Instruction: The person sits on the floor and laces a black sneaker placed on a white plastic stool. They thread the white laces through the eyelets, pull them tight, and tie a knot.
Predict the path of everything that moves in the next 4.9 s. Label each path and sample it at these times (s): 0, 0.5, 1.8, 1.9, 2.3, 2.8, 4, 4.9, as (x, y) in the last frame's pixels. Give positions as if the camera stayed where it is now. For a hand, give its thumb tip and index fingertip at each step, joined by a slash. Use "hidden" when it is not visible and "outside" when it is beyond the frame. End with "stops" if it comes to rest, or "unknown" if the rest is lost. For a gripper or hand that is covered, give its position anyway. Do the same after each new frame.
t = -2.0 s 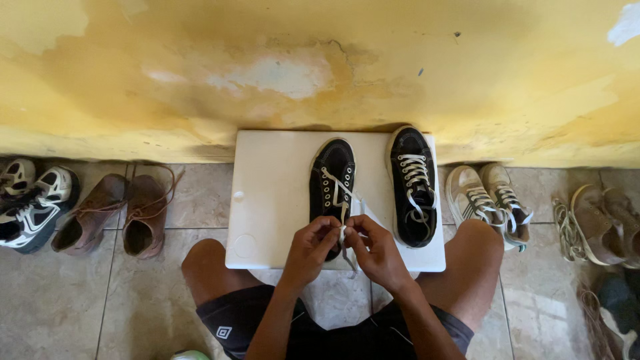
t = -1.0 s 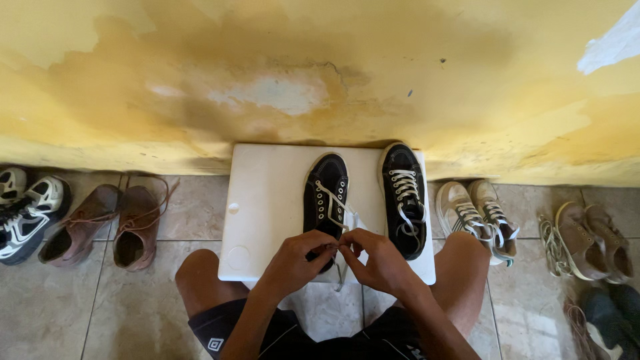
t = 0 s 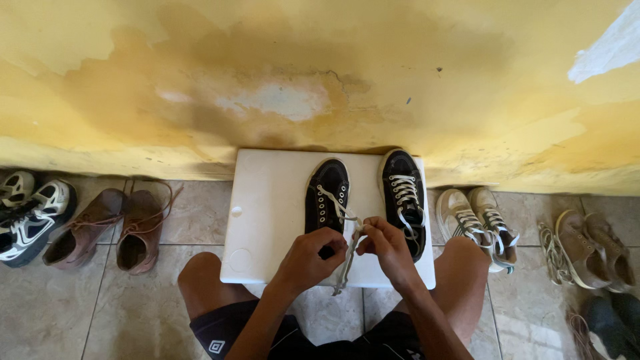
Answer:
white shoelace: (353, 232) (350, 226) (347, 232) (348, 235) (349, 235) (357, 231) (349, 238) (331, 226)
left hand: (347, 250)/(344, 242) (351, 246)/(347, 241) (340, 249)/(333, 240) (342, 249)/(333, 240) (329, 242)/(322, 235) (316, 235)/(312, 227) (337, 260)/(341, 251) (319, 188)/(323, 179)
right hand: (364, 227)/(357, 230) (355, 242)/(353, 236) (359, 238)/(355, 234) (367, 236)/(359, 239) (393, 225)/(387, 246) (486, 229)/(468, 246) (346, 213)/(335, 221) (349, 200)/(347, 193)

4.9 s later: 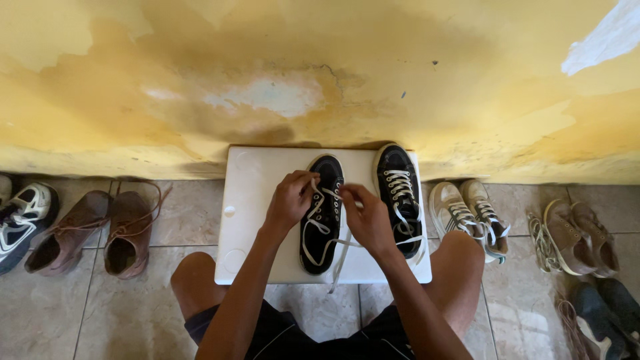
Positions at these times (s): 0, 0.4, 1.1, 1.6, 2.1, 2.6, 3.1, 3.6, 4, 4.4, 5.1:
white shoelace: (325, 222) (327, 224) (360, 181) (368, 192) (356, 181) (347, 182) (345, 184) (350, 201) (341, 209) (347, 205) (346, 192)
left hand: (313, 183)/(317, 174) (313, 183)/(317, 171) (325, 175)/(324, 169) (369, 201)/(367, 186) (338, 170)/(335, 167) (321, 169)/(318, 169) (275, 144)/(270, 151) (282, 177)/(270, 162) (355, 221)/(362, 223) (330, 187)/(338, 191) (330, 180)/(333, 177)
right hand: (343, 196)/(341, 189) (326, 188)/(320, 193) (423, 188)/(426, 210) (413, 185)/(417, 207) (375, 204)/(387, 166) (378, 195)/(373, 183) (443, 228)/(437, 245) (454, 227)/(456, 243) (365, 237)/(362, 242) (366, 216)/(363, 200) (356, 181)/(351, 177)

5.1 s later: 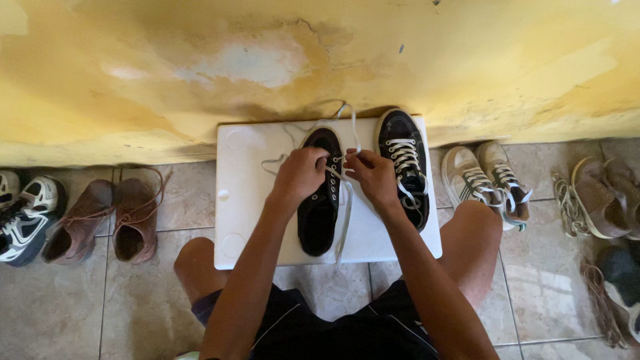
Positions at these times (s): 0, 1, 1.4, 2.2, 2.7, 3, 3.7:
white shoelace: (342, 170) (345, 160) (313, 169) (307, 182) (302, 168) (307, 165) (317, 172)
left hand: (323, 158)/(326, 154) (331, 163)/(329, 159) (276, 190)/(270, 189) (250, 263)/(252, 262) (259, 200)/(253, 191) (279, 158)/(275, 159) (298, 188)/(292, 193)
right hand: (351, 157)/(347, 153) (334, 171)/(340, 157) (328, 175)/(343, 152) (322, 162)/(321, 145) (316, 148)/(324, 142) (328, 149)/(327, 148) (371, 185)/(364, 187)

